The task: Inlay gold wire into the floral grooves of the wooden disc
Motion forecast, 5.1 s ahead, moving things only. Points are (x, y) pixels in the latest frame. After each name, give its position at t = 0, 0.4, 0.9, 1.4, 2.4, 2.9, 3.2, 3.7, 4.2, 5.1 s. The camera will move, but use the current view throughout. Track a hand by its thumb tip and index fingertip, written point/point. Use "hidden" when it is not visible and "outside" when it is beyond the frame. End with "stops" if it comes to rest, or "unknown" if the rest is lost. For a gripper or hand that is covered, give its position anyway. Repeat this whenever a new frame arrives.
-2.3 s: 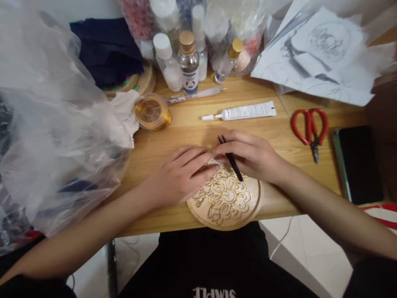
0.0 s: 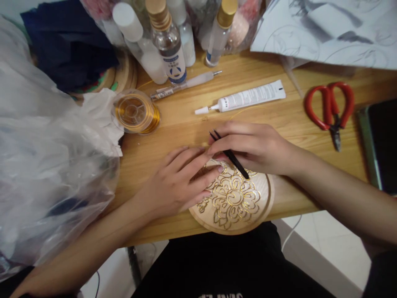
black tweezers: (231, 155) (233, 156) (337, 184) (253, 163) (251, 164) (258, 168) (253, 168) (249, 162) (249, 162) (253, 172)
thin gold wire strand: hidden hidden (224, 130) (223, 131) (216, 153) (220, 152) (218, 153) (216, 153) (215, 153) (223, 153)
left hand: (211, 190)/(219, 171) (216, 212)/(220, 170) (215, 212)/(221, 170) (215, 207)/(220, 169) (215, 206)/(218, 170) (215, 204)/(219, 169) (215, 206)/(220, 169) (214, 204)/(220, 169) stops
right hand: (219, 153)/(210, 155) (220, 158)/(212, 154) (271, 182)/(243, 173) (235, 175)/(224, 169) (230, 172)/(224, 169) (236, 173)/(227, 168) (235, 172)/(223, 177) (233, 166)/(222, 175) (233, 167)/(221, 174) (230, 173)/(224, 172)

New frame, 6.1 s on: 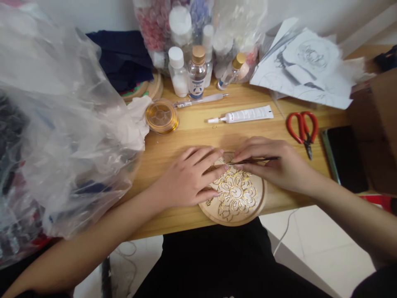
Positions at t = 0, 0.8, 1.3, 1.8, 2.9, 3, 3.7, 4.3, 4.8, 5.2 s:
black tweezers: (253, 161) (252, 159) (256, 160) (255, 160) (284, 159) (296, 161) (278, 175) (256, 172) stops
thin gold wire strand: (230, 152) (229, 152) (230, 152) (231, 152) (240, 155) (240, 155) (238, 152) stops
left hand: (220, 193)/(226, 168) (220, 192)/(225, 168) (219, 193)/(226, 168) (220, 192)/(226, 168) (219, 191)/(226, 168) (219, 190)/(226, 168) (228, 206)/(226, 168) (227, 203)/(225, 167) stops
right hand: (237, 167)/(233, 165) (235, 165)/(232, 166) (236, 165)/(234, 164) (234, 163)/(235, 165) (256, 155)/(258, 156) (267, 155)/(268, 156) (252, 168)/(253, 163) (235, 168)/(234, 164) stops

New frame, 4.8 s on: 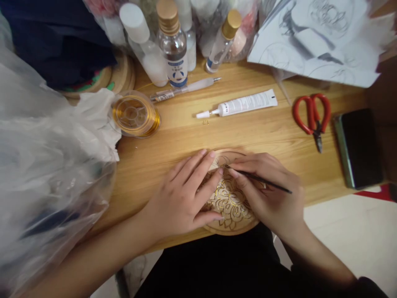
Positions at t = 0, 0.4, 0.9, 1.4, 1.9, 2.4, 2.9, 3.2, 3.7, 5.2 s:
black tweezers: (259, 179) (260, 179) (259, 179) (258, 181) (259, 181) (260, 180) (260, 179) (259, 178) (257, 175) (299, 204)
thin gold wire strand: (234, 152) (234, 152) (233, 152) (233, 152) (234, 152) (233, 152) (233, 152) (232, 152) (233, 152) (258, 165)
right hand: (233, 175)/(231, 171) (233, 173)/(231, 172) (235, 174)/(229, 171) (235, 175)/(227, 172) (235, 176)/(228, 172) (235, 176)/(230, 171) (235, 176)/(230, 172) (233, 175)/(229, 172) (231, 169)/(230, 171) (273, 203)/(266, 186)

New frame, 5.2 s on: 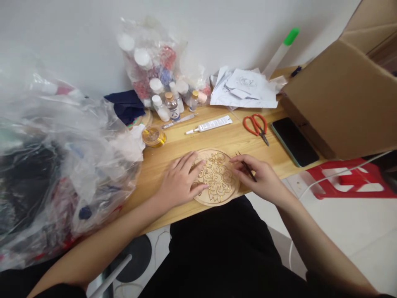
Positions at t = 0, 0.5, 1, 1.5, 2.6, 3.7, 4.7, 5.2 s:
black tweezers: (247, 168) (240, 162) (216, 165) (213, 164) (207, 166) (217, 159) stops
thin gold wire strand: (225, 155) (210, 145) (207, 146) (205, 146) (201, 149) (205, 146) stops
right hand: (233, 171)/(229, 163) (228, 153)/(217, 149) (205, 159)/(207, 152) (203, 157)/(204, 156) (200, 162)/(199, 153) (206, 159)/(204, 147) (203, 154)/(205, 160) (203, 153)/(206, 148)

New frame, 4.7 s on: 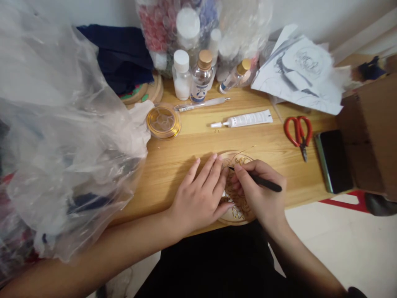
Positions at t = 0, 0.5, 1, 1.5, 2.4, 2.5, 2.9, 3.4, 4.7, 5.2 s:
black tweezers: (256, 179) (255, 176) (255, 177) (254, 177) (254, 177) (254, 178) (249, 182) (250, 184) (257, 155) (257, 153)
thin gold wire strand: (242, 155) (239, 154) (238, 154) (238, 155) (238, 155) (238, 155) (237, 154) (238, 147) (237, 139) (233, 137)
right hand: (235, 166)/(235, 173) (234, 164)/(240, 157) (233, 163)/(246, 160) (235, 163)/(245, 163) (236, 164)/(240, 170) (236, 162)/(241, 167) (232, 170)/(236, 172) (232, 175)/(232, 170) (246, 168)/(239, 167) (244, 167)/(237, 164)

